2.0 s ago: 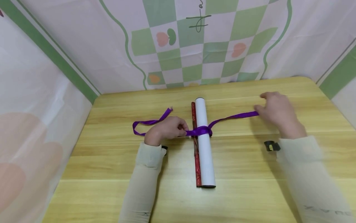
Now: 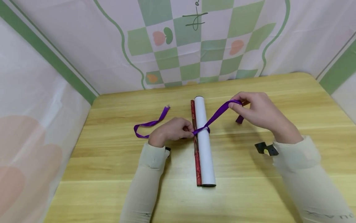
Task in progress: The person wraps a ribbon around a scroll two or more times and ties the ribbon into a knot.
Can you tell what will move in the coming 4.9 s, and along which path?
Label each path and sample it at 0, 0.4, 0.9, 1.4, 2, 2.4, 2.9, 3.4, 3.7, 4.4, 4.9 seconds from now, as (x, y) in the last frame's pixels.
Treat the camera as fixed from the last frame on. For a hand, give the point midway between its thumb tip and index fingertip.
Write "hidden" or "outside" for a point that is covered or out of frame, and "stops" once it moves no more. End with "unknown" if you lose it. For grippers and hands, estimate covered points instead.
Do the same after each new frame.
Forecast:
left hand: (200, 136) (200, 138) (199, 140) (198, 141) (195, 137) (195, 137) (191, 140) (193, 135) (191, 133) (178, 133) (181, 133)
right hand: (237, 106) (244, 100) (248, 100) (249, 101) (247, 108) (233, 113) (218, 125) (224, 133) (223, 128) (233, 124) (232, 131)

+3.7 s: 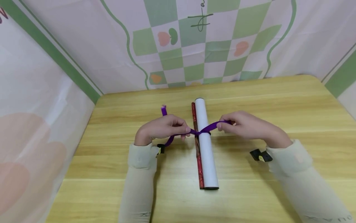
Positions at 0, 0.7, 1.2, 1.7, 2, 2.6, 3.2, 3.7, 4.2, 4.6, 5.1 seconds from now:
left hand: (194, 134) (181, 134) (184, 134) (186, 137) (193, 131) unknown
right hand: (227, 130) (237, 126) (236, 133) (234, 135) (232, 127) (225, 111) (227, 107) (228, 107) (228, 107) (227, 107) (224, 107)

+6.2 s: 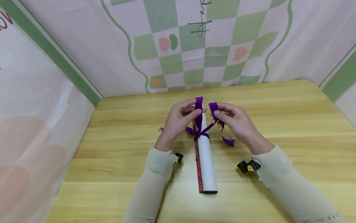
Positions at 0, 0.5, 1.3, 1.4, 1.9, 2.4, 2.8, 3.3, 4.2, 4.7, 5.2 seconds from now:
right hand: (221, 110) (220, 110) (219, 111) (219, 111) (219, 111) (212, 110) (222, 103) (233, 107) (222, 99) (252, 83) unknown

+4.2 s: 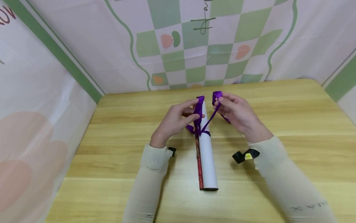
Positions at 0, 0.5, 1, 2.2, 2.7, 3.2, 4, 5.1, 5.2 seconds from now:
left hand: (207, 108) (207, 108) (210, 110) (191, 106) (193, 107) (193, 107) (193, 108) (196, 109) (196, 109)
right hand: (224, 98) (255, 82) unknown

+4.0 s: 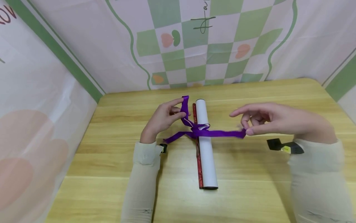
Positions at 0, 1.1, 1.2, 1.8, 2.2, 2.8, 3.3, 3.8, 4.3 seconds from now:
right hand: (247, 122) (217, 142) (216, 145) (221, 142) (223, 143) (224, 146) (215, 137) (207, 127) (204, 126)

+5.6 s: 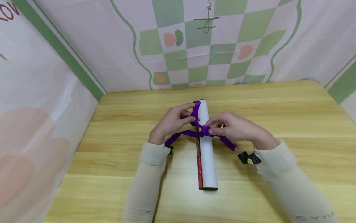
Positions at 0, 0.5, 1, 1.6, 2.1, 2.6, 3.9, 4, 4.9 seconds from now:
left hand: (203, 111) (204, 112) (208, 113) (208, 112) (212, 114) (212, 114) (208, 113) stops
right hand: (215, 130) (218, 118) (218, 123) (215, 127) (222, 133) (222, 141) (214, 132) (214, 131) (213, 123)

